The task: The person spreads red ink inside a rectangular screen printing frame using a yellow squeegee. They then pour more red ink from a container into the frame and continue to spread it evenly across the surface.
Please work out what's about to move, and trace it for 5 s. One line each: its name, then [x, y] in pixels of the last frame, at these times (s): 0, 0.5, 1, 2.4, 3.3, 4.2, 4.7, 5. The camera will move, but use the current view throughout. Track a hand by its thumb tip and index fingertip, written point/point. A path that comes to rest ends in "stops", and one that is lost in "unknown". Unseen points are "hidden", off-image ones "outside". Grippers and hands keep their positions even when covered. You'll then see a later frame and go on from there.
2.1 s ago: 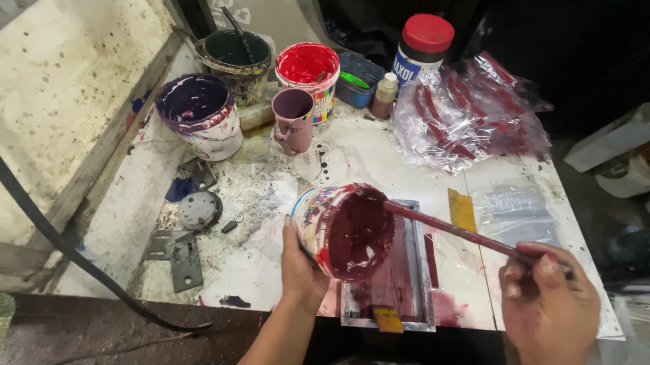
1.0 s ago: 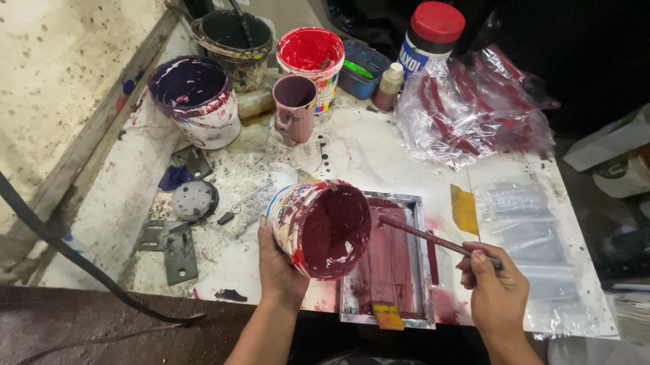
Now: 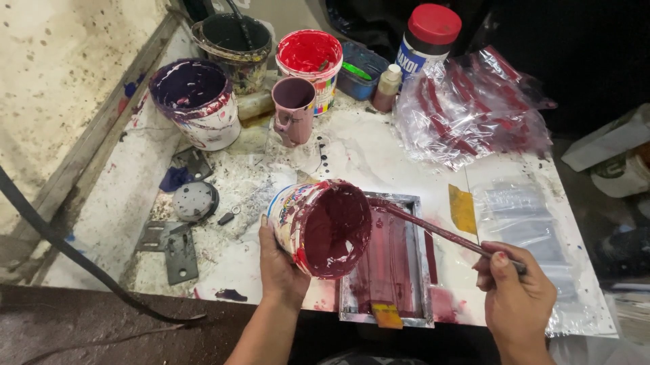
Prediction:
white tub of maroon ink: [322, 228] [323, 225] [351, 219] [387, 133] [381, 119] stops
ink-covered stirring stick: [449, 236] [446, 233] [418, 273] hidden [400, 117] stops
small yellow squeegee: [387, 315] [387, 315] [387, 315] [387, 315] [387, 315] [380, 304] [386, 291] [390, 273]
left hand: [267, 218]/[293, 204] [268, 216]/[293, 203] [293, 205]/[321, 193] [347, 132]/[350, 138] [315, 179]/[316, 176] [372, 320]/[349, 266] stops
right hand: [497, 253]/[487, 247] [490, 255]/[481, 245] [427, 291]/[415, 262] [413, 167]/[412, 150] [419, 251]/[414, 234] [385, 307]/[386, 304] [383, 293]/[389, 296] [390, 268]/[386, 271]

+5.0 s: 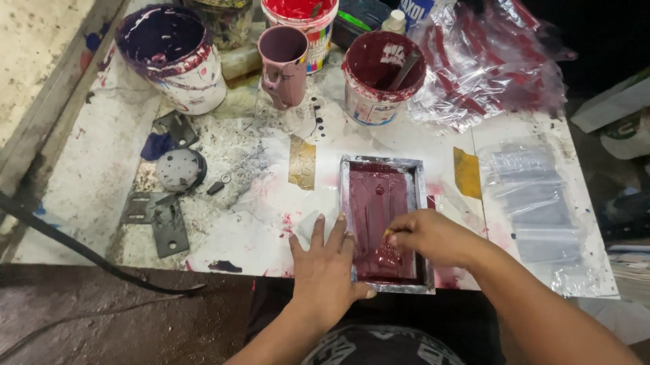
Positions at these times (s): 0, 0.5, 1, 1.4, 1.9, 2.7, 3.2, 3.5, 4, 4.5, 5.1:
small yellow squeegee: [390, 243] [391, 179] [384, 178] [385, 175] [384, 176] [385, 179] [386, 175] [383, 187] [383, 182] [382, 185] [380, 187]
right hand: [390, 239]/[386, 241] [397, 178]/[394, 174] [391, 180]/[383, 176] [390, 174]/[387, 167] [389, 175]/[386, 170] [392, 179]/[387, 174] [390, 174]/[387, 170] [388, 190]/[385, 183] [388, 184]/[383, 178] [386, 186]/[382, 178] [384, 191]/[378, 187]

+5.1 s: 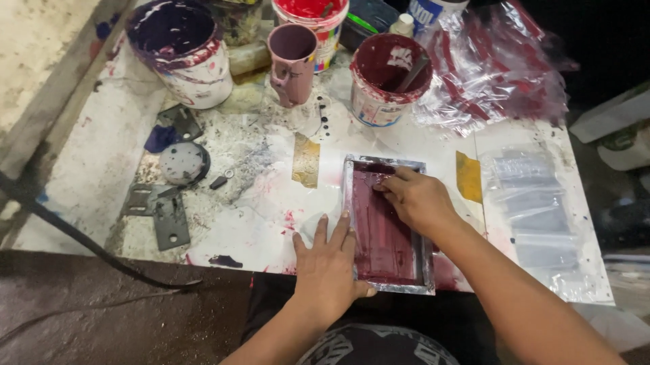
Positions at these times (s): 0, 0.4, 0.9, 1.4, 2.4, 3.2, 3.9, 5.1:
small yellow squeegee: [383, 188] [383, 256] [397, 225] [388, 182] [390, 188] [383, 185] [381, 278] [379, 277]
right hand: [387, 192]/[382, 188] [396, 265]/[386, 255] [404, 222]/[397, 214] [391, 183]/[388, 180] [395, 191]/[390, 187] [387, 187]/[387, 186] [390, 280]/[392, 285] [382, 280]/[389, 285]

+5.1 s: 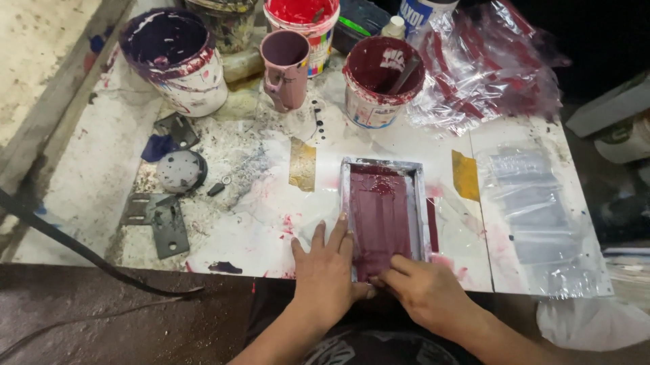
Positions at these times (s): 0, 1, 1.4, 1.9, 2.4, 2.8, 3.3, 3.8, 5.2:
small yellow squeegee: [378, 279] [383, 213] [391, 278] [391, 213] [375, 213] [385, 282] [390, 202] [384, 240] [382, 281]
right hand: [381, 282]/[388, 287] [389, 218]/[381, 212] [393, 283]/[391, 281] [398, 213]/[397, 208] [382, 219]/[376, 209] [389, 286]/[383, 280] [398, 205]/[394, 198] [391, 249]/[384, 236] [386, 292]/[380, 281]

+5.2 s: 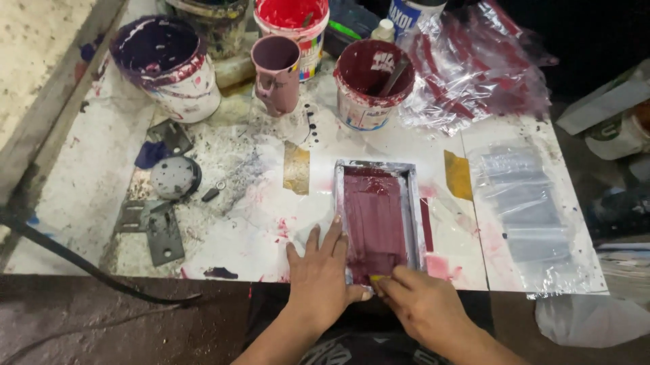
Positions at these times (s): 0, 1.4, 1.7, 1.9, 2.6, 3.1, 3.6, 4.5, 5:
small yellow squeegee: [378, 281] [332, 279] stops
rectangular metal screen printing frame: [379, 226] [379, 226] [379, 226] [379, 226] [378, 227] [379, 228] [381, 229] [323, 221] [328, 225]
right hand: [382, 291]/[376, 280] [510, 250]/[514, 231] [488, 232]/[488, 213] [484, 235]/[485, 218] [462, 247]/[466, 236] [460, 247]/[463, 242] [461, 245]/[462, 242] [464, 246]/[468, 237] [464, 246]/[468, 237]

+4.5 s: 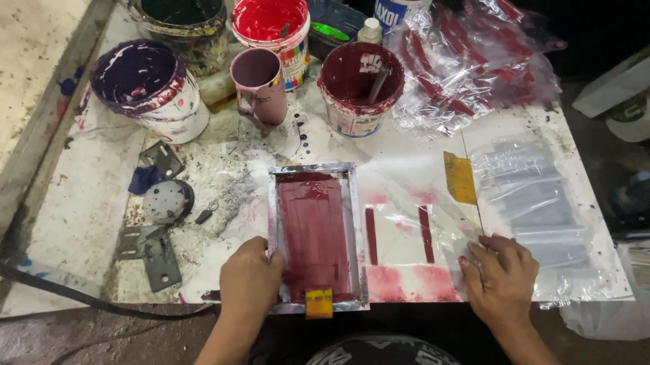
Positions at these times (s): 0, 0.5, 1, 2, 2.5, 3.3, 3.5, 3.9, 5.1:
left hand: [273, 255]/[264, 263] [280, 256]/[274, 260] [279, 256]/[274, 259] [280, 258]/[275, 261] [279, 258]/[273, 263] [282, 257]/[275, 259] [282, 256]/[275, 258] [281, 257]/[275, 261] [310, 306]/[283, 251]
right hand: [467, 257]/[470, 247] [467, 257]/[470, 247] [467, 256]/[470, 247] [467, 256]/[470, 248] [469, 257]/[471, 248] [469, 257]/[469, 249] [468, 257]/[469, 249] [468, 257]/[470, 248] [318, 300]/[324, 300]

